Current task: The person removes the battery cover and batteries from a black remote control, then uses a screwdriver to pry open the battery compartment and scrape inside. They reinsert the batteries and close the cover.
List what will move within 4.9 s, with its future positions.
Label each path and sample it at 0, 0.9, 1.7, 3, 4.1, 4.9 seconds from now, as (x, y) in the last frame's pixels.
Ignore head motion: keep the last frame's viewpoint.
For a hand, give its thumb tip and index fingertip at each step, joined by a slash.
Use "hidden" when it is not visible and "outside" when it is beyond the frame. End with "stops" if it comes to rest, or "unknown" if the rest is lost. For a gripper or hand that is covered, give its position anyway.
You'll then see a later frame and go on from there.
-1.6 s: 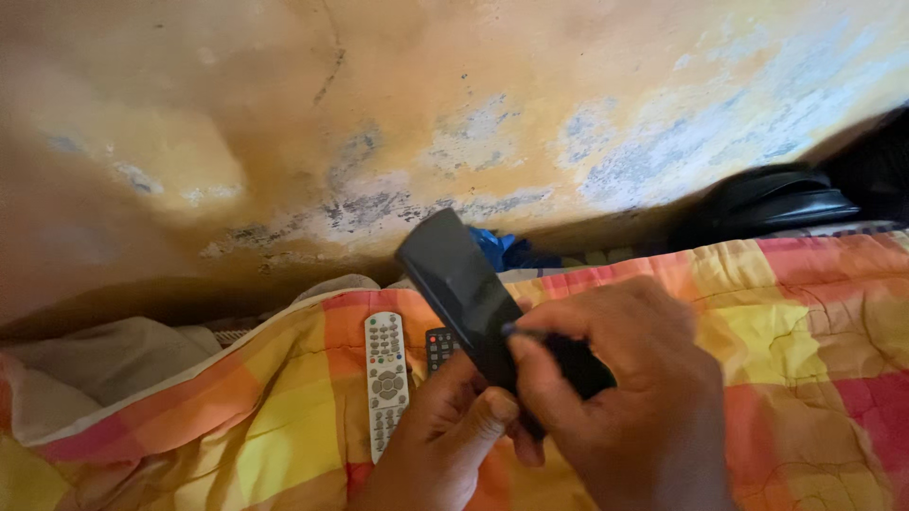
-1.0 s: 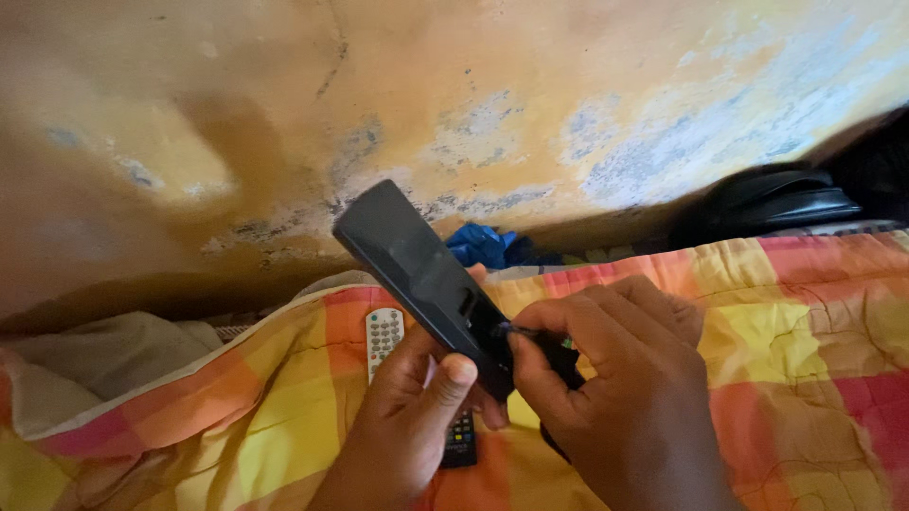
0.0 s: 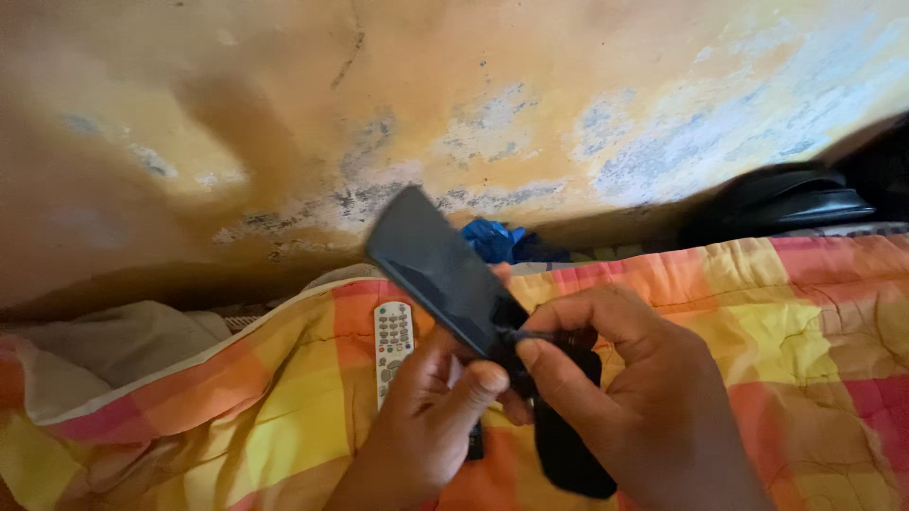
large black remote control: (447, 284) (419, 262) (435, 257) (446, 245) (450, 222) (446, 224)
small dark cloth: (565, 426) (627, 357) (552, 396) stops
orange-handled screwdriver: hidden (492, 358) hidden (710, 298) (679, 370) (673, 378)
left hand: (489, 365)/(496, 294) (427, 315)/(486, 306) (419, 319)/(479, 303) (445, 317)/(504, 281) (414, 327)/(503, 275) (414, 337)/(498, 281)
right hand: (533, 351)/(540, 339) (608, 315)/(615, 300) (484, 359)/(486, 337) (655, 307)/(648, 290) (617, 337)/(617, 330) (606, 347)/(612, 332)

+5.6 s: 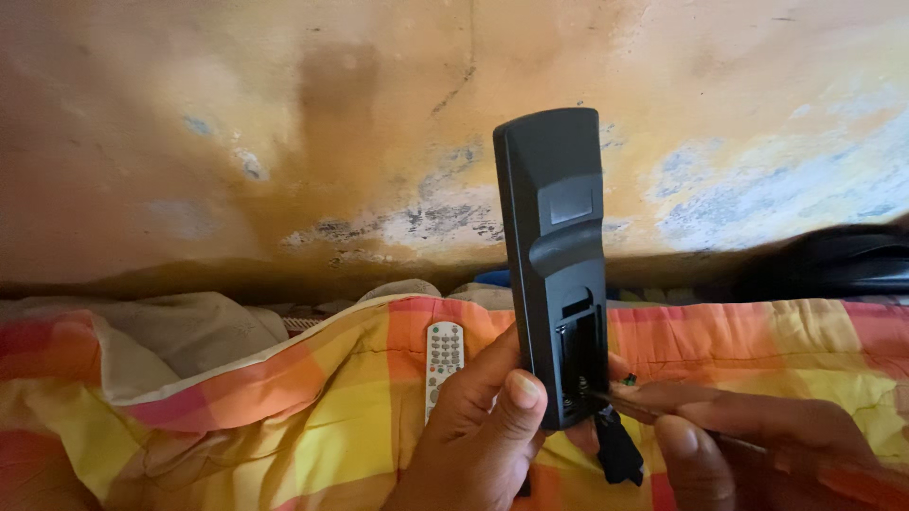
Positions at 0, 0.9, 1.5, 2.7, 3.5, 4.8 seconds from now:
large black remote control: (555, 267) (556, 267) (557, 269) (543, 276) (541, 281) (537, 275)
orange-handled screwdriver: (778, 457) (765, 459) (748, 461) (712, 447) (704, 447) (695, 456)
left hand: (516, 375)/(587, 311) (518, 373)/(583, 310) (514, 375)/(584, 325) (511, 366)/(566, 325) (508, 365)/(558, 325) (504, 354)/(554, 314)
right hand: (694, 410)/(709, 399) (692, 423)/(705, 408) (672, 419)/(690, 400) (637, 404)/(639, 391) (622, 411)/(620, 385) (626, 418)/(620, 379)

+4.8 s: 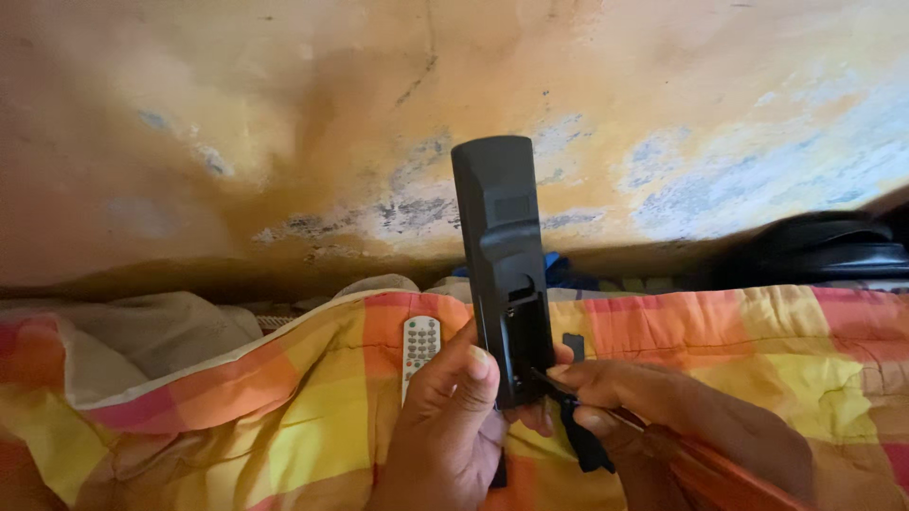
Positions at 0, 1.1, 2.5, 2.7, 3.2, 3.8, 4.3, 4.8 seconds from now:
large black remote control: (504, 270) (548, 322) (529, 284) (523, 283) (515, 279) (511, 279) (561, 309) (585, 335)
orange-handled screwdriver: (660, 440) (709, 419) (574, 476) (571, 480) (553, 468) (546, 468) (678, 421) (642, 408)
left hand: (472, 349)/(524, 307) (483, 348)/(560, 342) (484, 338)/(531, 300) (474, 339)/(517, 295) (473, 345)/(515, 296) (468, 342)/(517, 318) (500, 345)/(560, 346) (524, 352)/(583, 383)
right hand: (595, 407)/(588, 369) (635, 388)/(646, 373) (535, 426)/(535, 390) (527, 411)/(548, 374) (549, 435)/(544, 378) (543, 423)/(540, 374) (579, 380)/(624, 305) (584, 380)/(648, 251)

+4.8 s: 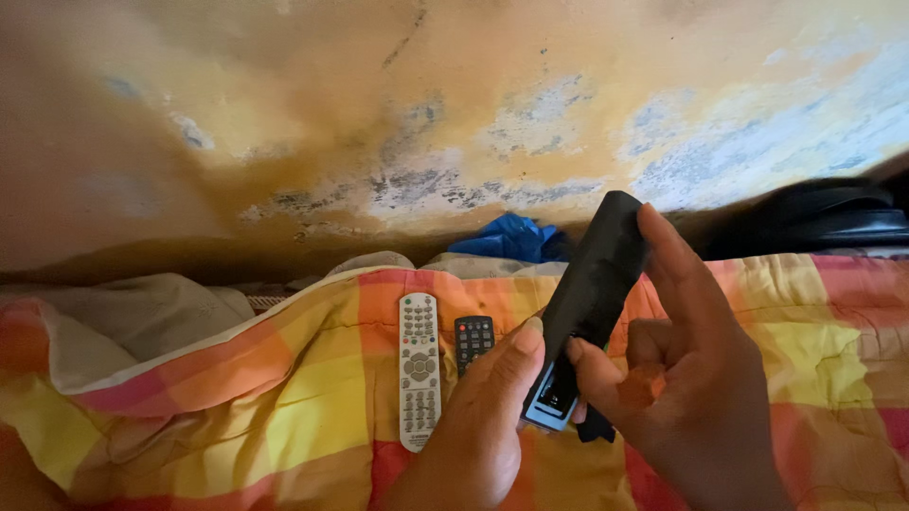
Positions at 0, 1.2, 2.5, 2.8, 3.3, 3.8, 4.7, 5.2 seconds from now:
large black remote control: (585, 309) (605, 316) (497, 313) (511, 327) (521, 338) (517, 337) (515, 344) (558, 372)
orange-handled screwdriver: (643, 383) (660, 385) (620, 412) (589, 424) (567, 399) (563, 404) (562, 415) (621, 393)
left hand: (522, 329)/(583, 359) (542, 339)/(593, 333) (471, 321)/(517, 280) (461, 313)/(534, 301) (481, 318)/(539, 331) (477, 320)/(541, 322) (468, 319)/(540, 329) (520, 335)/(577, 387)
right hand: (583, 356)/(652, 220) (600, 350)/(674, 213) (571, 338)/(569, 288) (551, 356)/(549, 317) (555, 350)/(553, 334) (552, 347)/(544, 327) (551, 367)/(544, 329) (592, 329)/(614, 255)

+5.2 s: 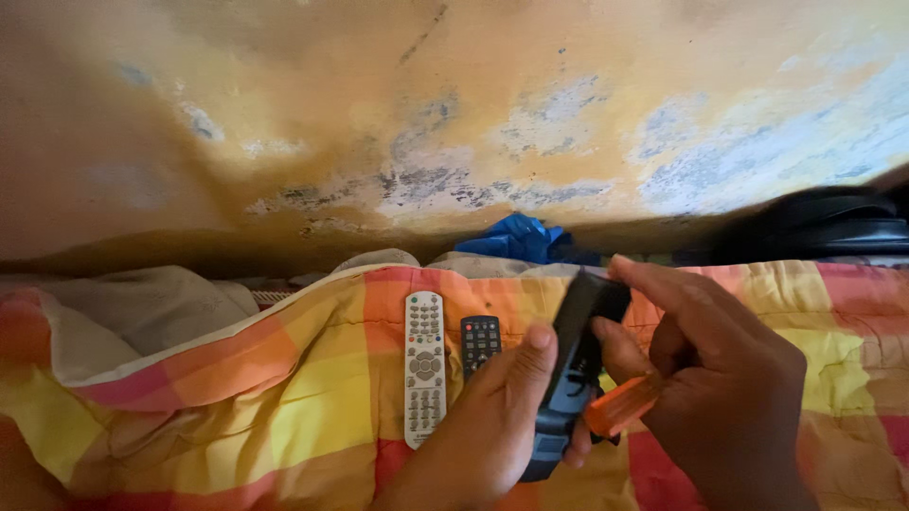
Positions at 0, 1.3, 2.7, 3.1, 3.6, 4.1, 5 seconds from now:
large black remote control: (571, 375) (566, 394) (558, 397) (560, 399) (569, 371) (540, 318) (540, 323)
orange-handled screwdriver: (635, 397) (616, 389) (617, 387) (621, 391) (768, 370) (788, 363) (699, 335)
left hand: (534, 336)/(590, 390) (540, 334)/(586, 395) (532, 333)/(581, 400) (536, 337)/(587, 391) (523, 335)/(586, 377) (492, 316)/(557, 300) (498, 322)/(562, 314)
right hand: (605, 332)/(631, 259) (616, 331)/(623, 280) (615, 324)/(617, 284) (613, 339)/(622, 284) (667, 292)/(636, 270) (706, 323)/(677, 329) (598, 342)/(588, 325)

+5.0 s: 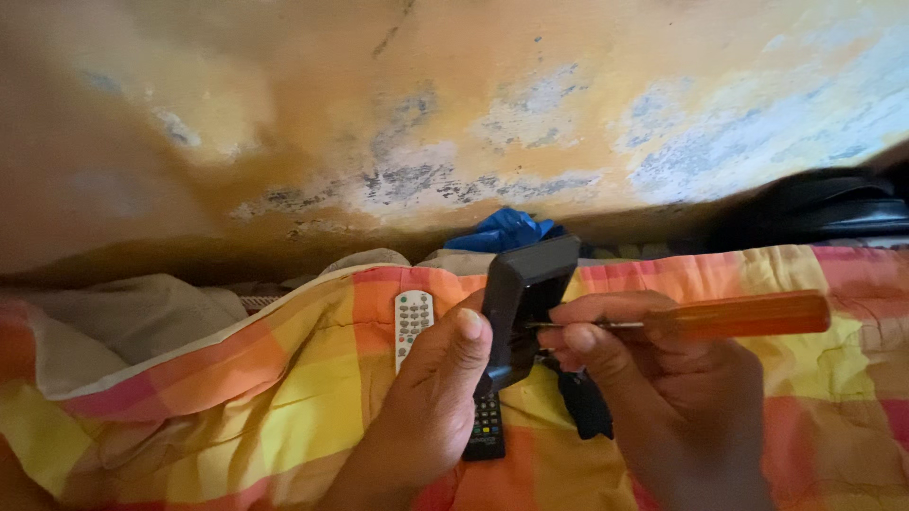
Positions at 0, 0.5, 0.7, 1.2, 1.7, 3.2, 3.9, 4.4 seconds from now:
large black remote control: (520, 315) (520, 316) (516, 316) (517, 317) (512, 319) (546, 395) (542, 392) (539, 389)
orange-handled screwdriver: (679, 321) (673, 309) (666, 310) (664, 310) (653, 304) (688, 293) (675, 314) (684, 314)
left hand: (475, 316)/(543, 306) (470, 316)/(541, 303) (469, 312)/(536, 300) (473, 314)/(536, 294) (465, 315)/(532, 303) (500, 323)/(541, 283) (494, 314)/(541, 283) (496, 317)/(536, 273)
right hand: (579, 333)/(570, 316) (577, 329)/(568, 312) (577, 325)/(566, 312) (573, 323)/(565, 310) (570, 323)/(557, 315) (597, 304)/(584, 296) (589, 312)/(588, 297) (595, 312)/(589, 297)

